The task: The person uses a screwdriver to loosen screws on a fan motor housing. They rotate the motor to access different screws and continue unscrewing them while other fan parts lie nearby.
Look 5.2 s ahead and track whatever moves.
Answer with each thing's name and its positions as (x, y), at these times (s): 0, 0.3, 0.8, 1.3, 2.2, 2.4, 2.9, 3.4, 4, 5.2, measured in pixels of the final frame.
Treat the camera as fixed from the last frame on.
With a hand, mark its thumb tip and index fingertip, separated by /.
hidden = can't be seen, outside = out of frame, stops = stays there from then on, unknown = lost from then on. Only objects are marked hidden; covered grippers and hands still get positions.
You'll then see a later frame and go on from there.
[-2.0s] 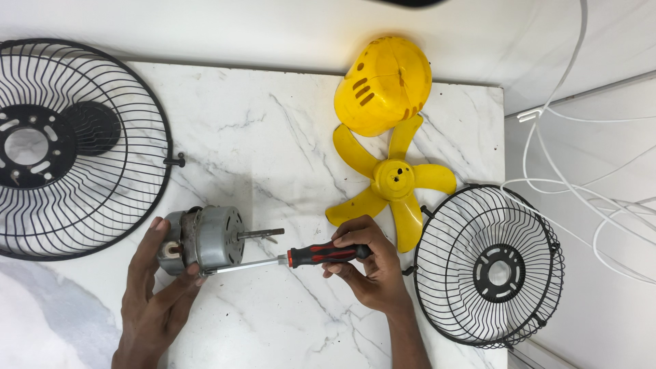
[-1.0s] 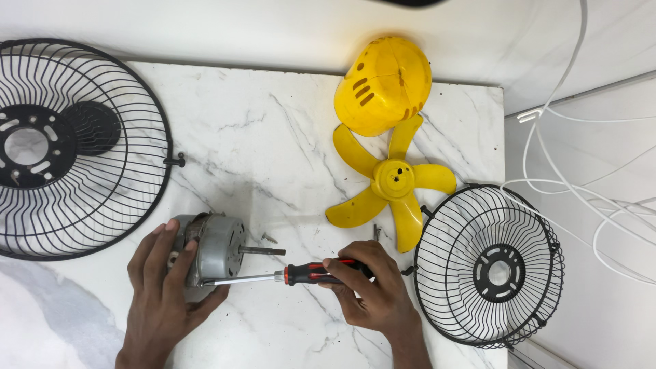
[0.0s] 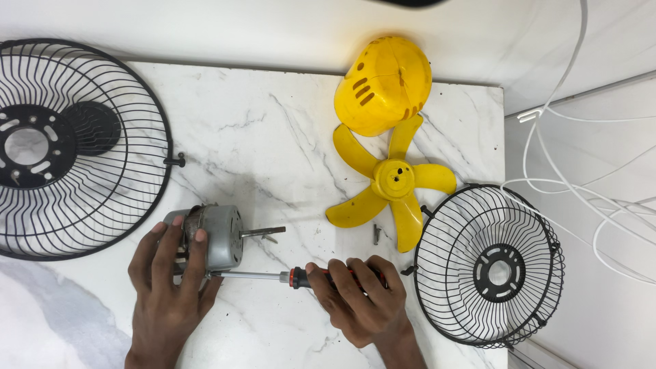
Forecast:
gray metal fan motor: (207, 238) (205, 238) (205, 238) (207, 239) (204, 240) (204, 241) (202, 245) (230, 262) (234, 263) (236, 277)
red and black screwdriver: (294, 278) (290, 279) (290, 276) (294, 277) (320, 230) (321, 216) (313, 217) (319, 213) stops
left hand: (227, 272)/(202, 232) (223, 275)/(197, 234) (224, 272)/(193, 230) (221, 278)/(201, 233) (229, 266)/(174, 233) (235, 280)/(184, 232) (211, 288)/(165, 220) (236, 302)/(200, 257) (242, 306)/(202, 242) (236, 318)/(209, 259)
right hand: (319, 277)/(313, 268) (316, 283)/(309, 265) (322, 287)/(314, 267) (321, 280)/(322, 273) (342, 251)/(349, 229) (332, 240)/(341, 223) (300, 255)/(309, 232) (285, 268)/(286, 234) (293, 278)/(277, 244) (297, 268)/(286, 257)

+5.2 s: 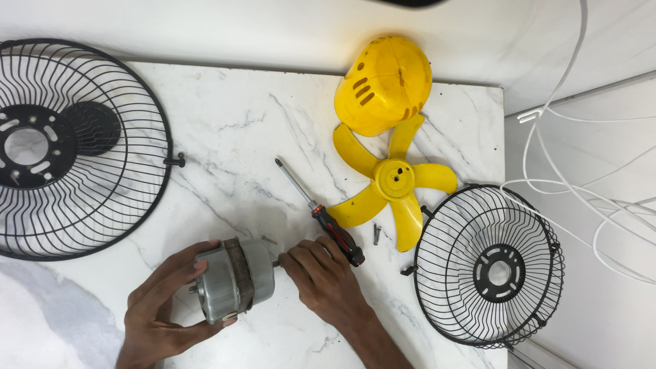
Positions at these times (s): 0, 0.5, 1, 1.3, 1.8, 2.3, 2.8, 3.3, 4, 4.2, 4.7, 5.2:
left hand: (234, 318)/(208, 259) (233, 316)/(230, 277) (234, 310)/(217, 260) (235, 315)/(220, 254) (233, 303)/(208, 230) (237, 317)/(206, 244) (233, 306)/(211, 267) (238, 306)/(209, 244) (249, 309)/(206, 239) (239, 320)/(210, 241) (237, 322)/(213, 241) (228, 343)/(206, 233)
right hand: (296, 268)/(285, 257) (301, 261)/(293, 254) (288, 272)/(284, 269) (287, 272)/(284, 263) (285, 275)/(277, 260) (262, 305)/(266, 259) (276, 280)/(264, 263) (290, 282)/(265, 263) (296, 264)/(272, 237) (294, 263)/(274, 236) (311, 259)/(298, 221) (312, 258)/(294, 225)

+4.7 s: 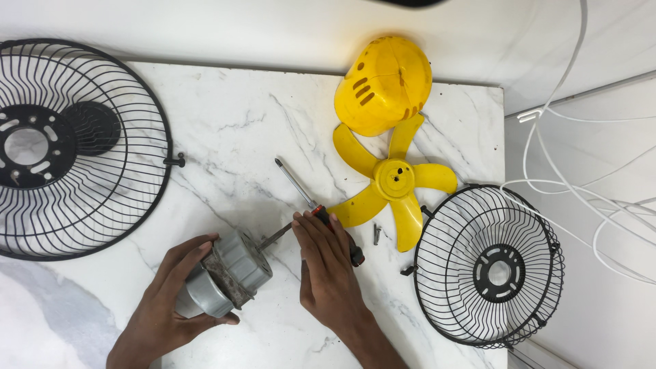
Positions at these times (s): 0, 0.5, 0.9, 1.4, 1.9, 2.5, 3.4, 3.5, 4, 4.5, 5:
gray metal fan motor: (226, 275) (226, 273) (227, 273) (227, 273) (227, 274) (228, 274) (148, 266) (155, 264) (196, 258) (189, 257) (188, 257)
red and black screwdriver: (319, 212) (316, 214) (316, 215) (316, 215) (316, 215) (316, 215) (316, 215) (316, 215) (316, 215) (262, 231) (262, 231)
left hand: (236, 323)/(212, 241) (227, 343)/(205, 234) (161, 268)/(178, 238) (248, 325)/(206, 238) (245, 314)/(206, 238) (246, 302)/(206, 239) (186, 286)/(92, 254) (191, 284)/(100, 250) (228, 278)/(155, 239) (218, 277)/(146, 237) (219, 278)/(148, 235)
right hand: (310, 259)/(297, 222) (312, 259)/(294, 226) (318, 245)/(317, 232) (346, 261)/(350, 253) (371, 238)/(374, 228) (370, 241)/(375, 230) (380, 249)/(361, 223) (375, 248)/(363, 232) (342, 246)/(361, 245) (347, 248)/(351, 231) (372, 241)/(363, 211)

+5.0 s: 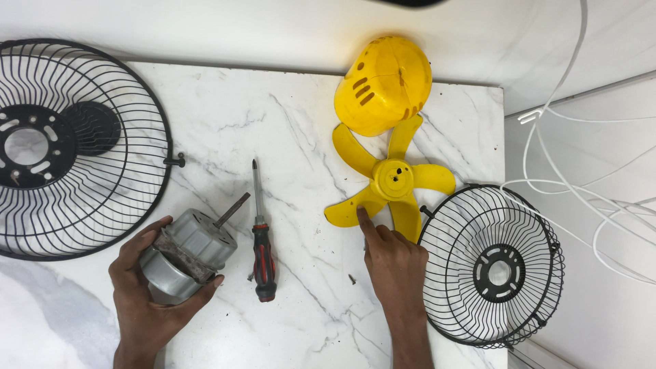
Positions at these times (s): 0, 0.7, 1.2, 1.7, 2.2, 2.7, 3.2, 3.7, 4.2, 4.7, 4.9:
gray metal fan motor: (189, 256) (188, 257) (187, 257) (186, 253) (186, 253) (185, 253) (185, 254) (184, 254) (218, 253) (240, 252) (240, 252)
red and black screwdriver: (260, 230) (260, 230) (260, 230) (260, 230) (260, 230) (260, 230) (260, 230) (260, 230) (269, 231) (294, 236) (294, 236)
yellow five-blade fan propeller: (394, 179) (375, 207) (386, 191) (376, 181) stops
yellow plastic motor cover: (383, 85) (368, 82) (358, 82) stops
small black wire fan grille: (498, 273) (498, 273) (498, 273) (498, 273) (498, 270) (500, 266) (482, 228) (421, 208) stops
large black wire fan grille: (28, 147) (28, 147) (28, 147) (28, 147) (28, 147) (28, 147) (28, 147) (28, 147) (28, 147) (28, 147) (10, 148)
left hand: (219, 276)/(148, 234) (218, 277)/(148, 235) (216, 278)/(145, 233) (210, 283)/(150, 221) (199, 285)/(146, 226) (197, 283)/(145, 226) (198, 286)/(144, 226) (193, 290)/(150, 225) (233, 289)/(175, 220) (160, 237)/(90, 218) (152, 239)/(106, 224)
right hand: (371, 240)/(363, 210) (355, 261)/(338, 254) (369, 235)/(356, 224) (399, 228)/(404, 217) (425, 225)/(440, 209) (431, 233)/(434, 215) (405, 229)/(402, 211) (335, 243)/(330, 226) (309, 255)/(315, 232) (320, 266)/(307, 240) (316, 268)/(302, 242)

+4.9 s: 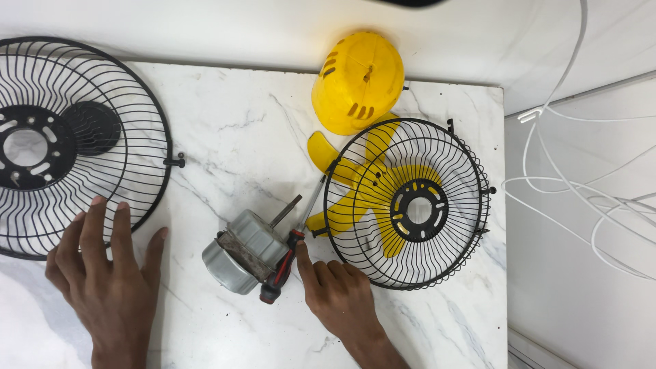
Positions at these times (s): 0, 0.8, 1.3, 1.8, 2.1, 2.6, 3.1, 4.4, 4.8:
gray metal fan motor: (244, 252) (244, 252) (244, 252) (244, 252) (244, 252) (244, 252) (244, 252) (255, 234) (254, 237)
large black wire fan grille: (28, 148) (68, 184) (38, 175) (29, 186) (16, 188) stops
left hand: (161, 238)/(117, 221) (162, 258)/(112, 234) (187, 219)/(178, 195) (185, 216)/(134, 194) (178, 215)/(147, 184) (191, 198)/(199, 171) (176, 207)/(181, 196) (205, 247)/(213, 235) (193, 252)/(202, 245)
right hand: (317, 268)/(304, 242) (316, 269)/(304, 245) (316, 265)/(305, 241) (317, 265)/(305, 242) (312, 265)/(304, 243) (310, 249)/(313, 237) (334, 276)/(325, 230) (300, 256)/(293, 230) (301, 275)/(297, 254)

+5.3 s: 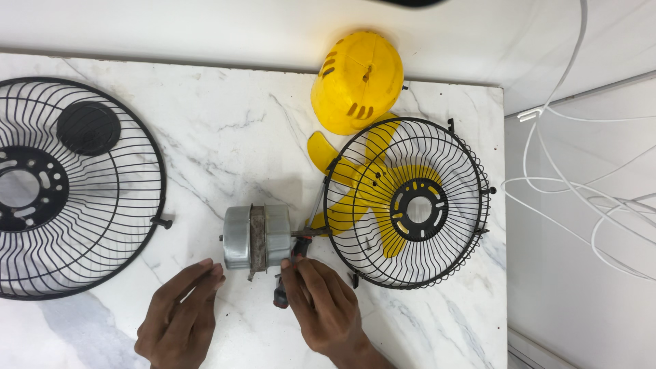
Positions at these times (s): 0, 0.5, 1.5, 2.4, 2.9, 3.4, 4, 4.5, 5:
left hand: (215, 282)/(214, 273) (224, 287)/(227, 273) (244, 271)/(232, 267) (243, 270)/(233, 265) (226, 270)/(215, 262) (233, 269)/(225, 261) (229, 273)/(225, 262) (230, 274)/(225, 263) (233, 277)/(226, 268)
right hand: (292, 279)/(288, 261) (294, 275)/(292, 260) (281, 285)/(284, 270) (275, 278)/(277, 267) (278, 279)/(269, 266) (266, 288)/(263, 264) stops

